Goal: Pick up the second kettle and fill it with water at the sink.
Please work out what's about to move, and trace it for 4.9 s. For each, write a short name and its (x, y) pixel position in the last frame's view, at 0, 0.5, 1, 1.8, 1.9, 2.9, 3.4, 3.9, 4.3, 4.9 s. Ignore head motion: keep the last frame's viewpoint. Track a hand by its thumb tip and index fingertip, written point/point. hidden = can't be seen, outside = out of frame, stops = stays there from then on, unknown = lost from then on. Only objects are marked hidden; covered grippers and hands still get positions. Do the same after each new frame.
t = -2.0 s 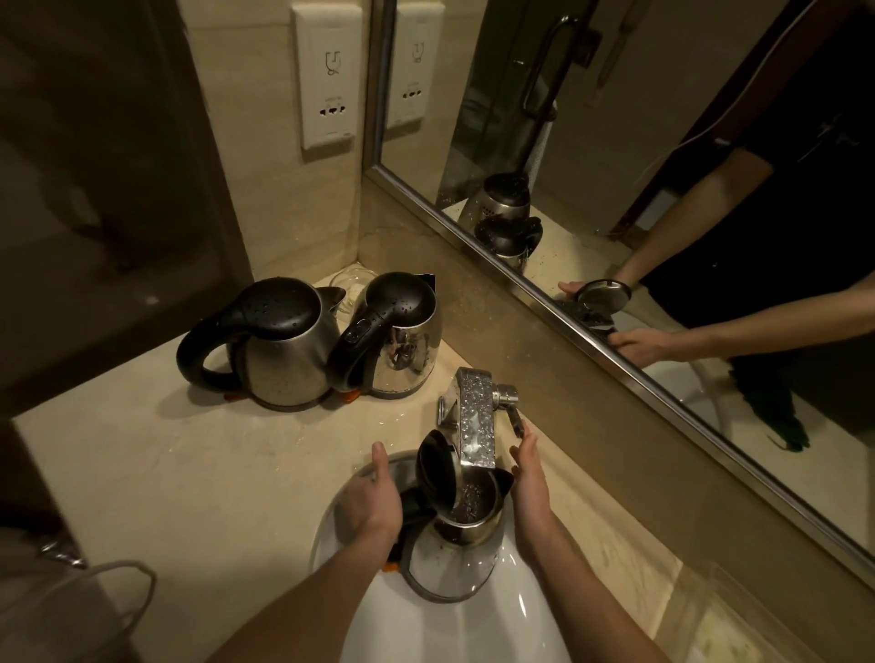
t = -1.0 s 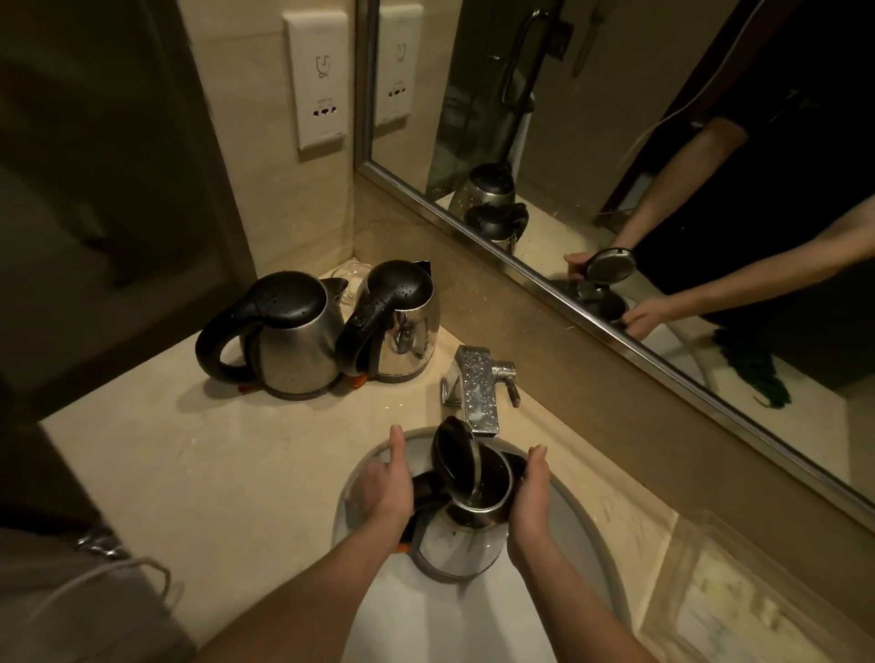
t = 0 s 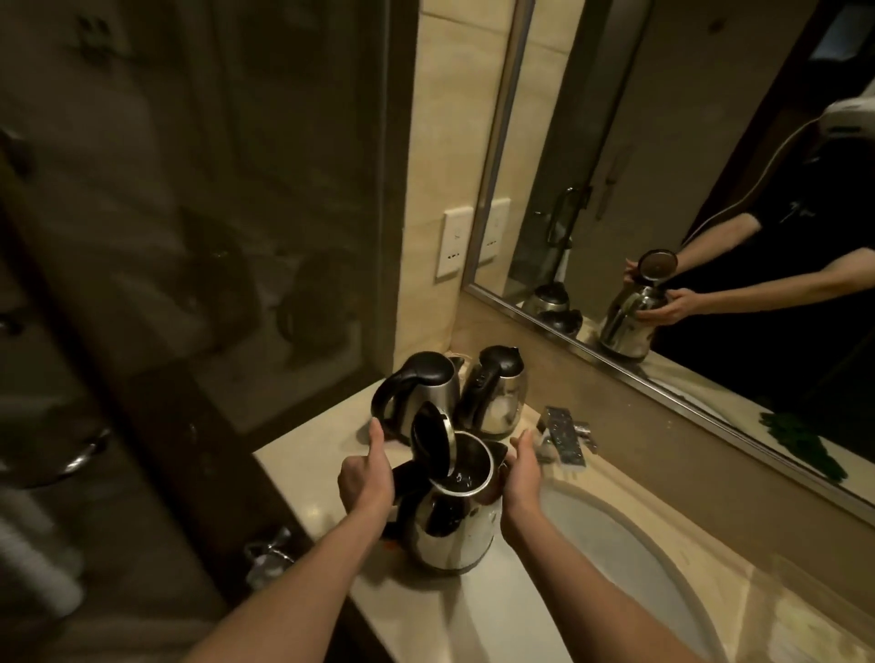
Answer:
polished steel kettle with black handle: (448, 506) (400, 494) (387, 487) (395, 490) (390, 484) (319, 450) (315, 437) stops
left hand: (372, 419)/(392, 467) (331, 411)/(340, 453) (330, 355)/(357, 391) (401, 366)/(382, 382) (380, 365)/(364, 385) (231, 395)/(236, 431) (237, 385)/(239, 418) (254, 361)/(258, 396) (350, 320)/(345, 351) (396, 351)/(388, 382)
right hand: (523, 430)/(494, 442) (474, 428)/(452, 437) (453, 420)/(429, 426) (457, 418)/(440, 423) (455, 418)/(436, 424) (359, 378)/(354, 393) (353, 366)/(343, 384) (361, 371)/(364, 383) (436, 389)/(437, 401) (470, 416)/(485, 420)

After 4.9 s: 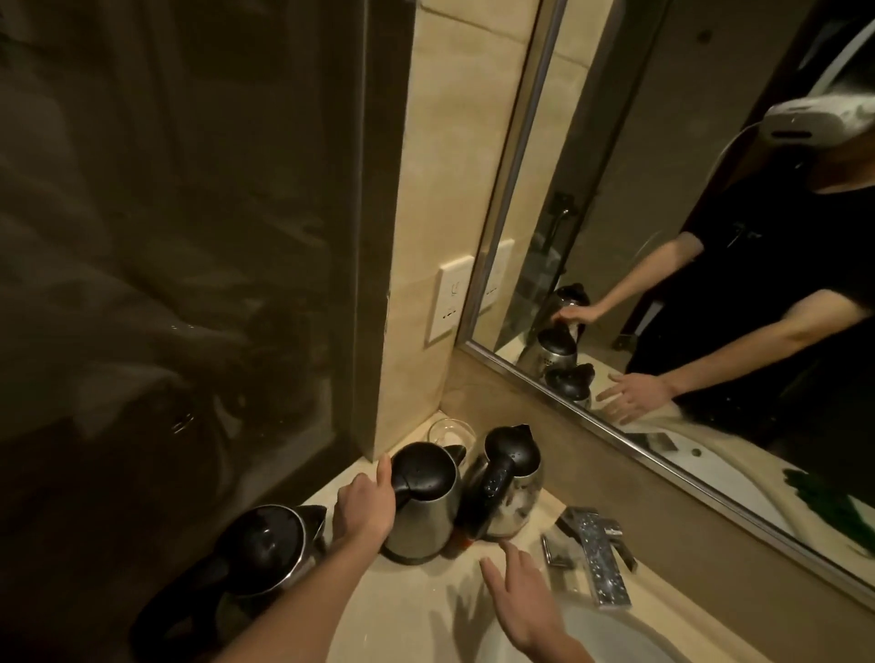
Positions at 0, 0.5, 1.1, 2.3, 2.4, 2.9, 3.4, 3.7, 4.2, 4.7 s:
brushed steel kettle with black handle: (420, 499) (418, 525) (432, 616) outside outside outside outside outside stops
left hand: (383, 455)/(372, 488) (381, 486)/(384, 532) (404, 550)/(405, 607) (516, 597)/(517, 651) (516, 594)/(514, 645) (513, 582)/(504, 629) (511, 584)/(513, 631) (506, 597)/(500, 633) (514, 601)/(512, 628) (505, 597)/(505, 630)
right hand: (484, 548)/(497, 533) (517, 580)/(530, 564) (551, 579)/(544, 577) (687, 626)/(657, 627) (678, 619)/(658, 604) (652, 582)/(628, 561) (652, 575)/(627, 556) (655, 572)/(635, 562) (655, 609)/(610, 616) (634, 608)/(589, 619)

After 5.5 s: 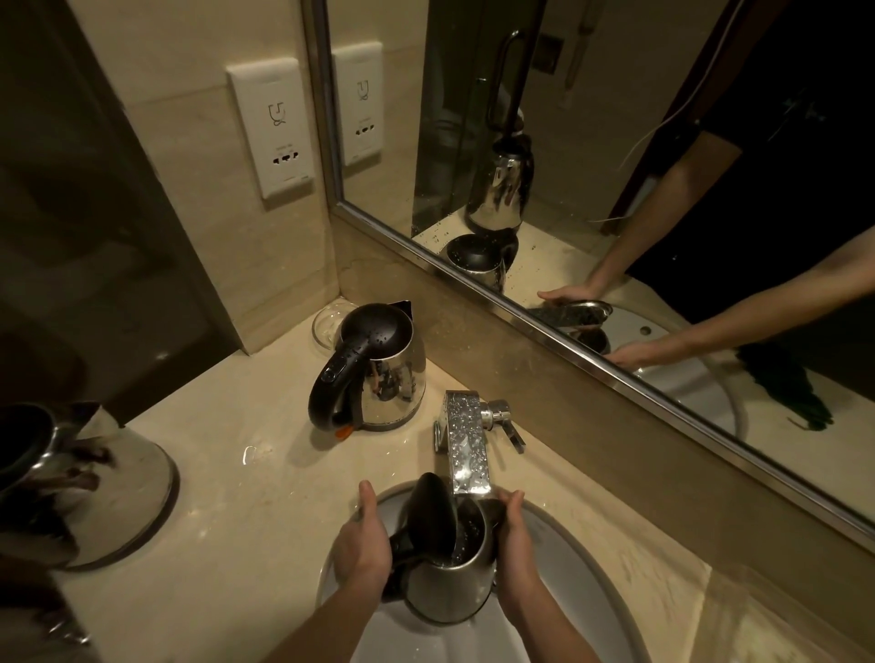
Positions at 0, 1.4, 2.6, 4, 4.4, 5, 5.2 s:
right hand: (515, 490)/(472, 501) (507, 483)/(470, 495) (494, 490)/(489, 490) stops

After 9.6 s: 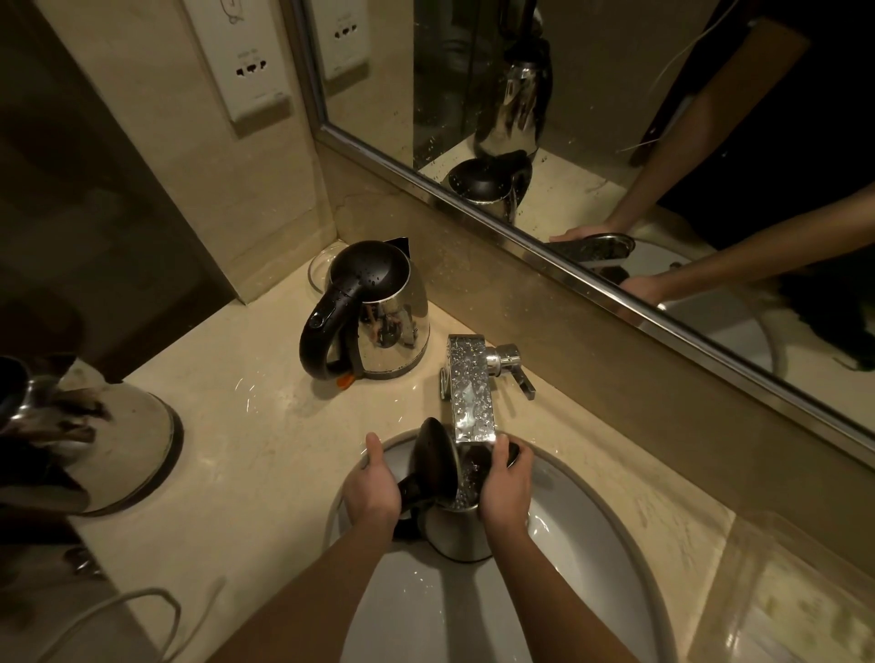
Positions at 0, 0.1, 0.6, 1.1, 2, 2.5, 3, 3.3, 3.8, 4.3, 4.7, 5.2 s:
left hand: (367, 434)/(390, 470) (368, 433)/(388, 469) (368, 433)/(385, 465) (367, 435)/(384, 456) (368, 434)/(388, 470) (368, 435)/(380, 456) (370, 434)/(390, 466) (371, 435)/(388, 462) stops

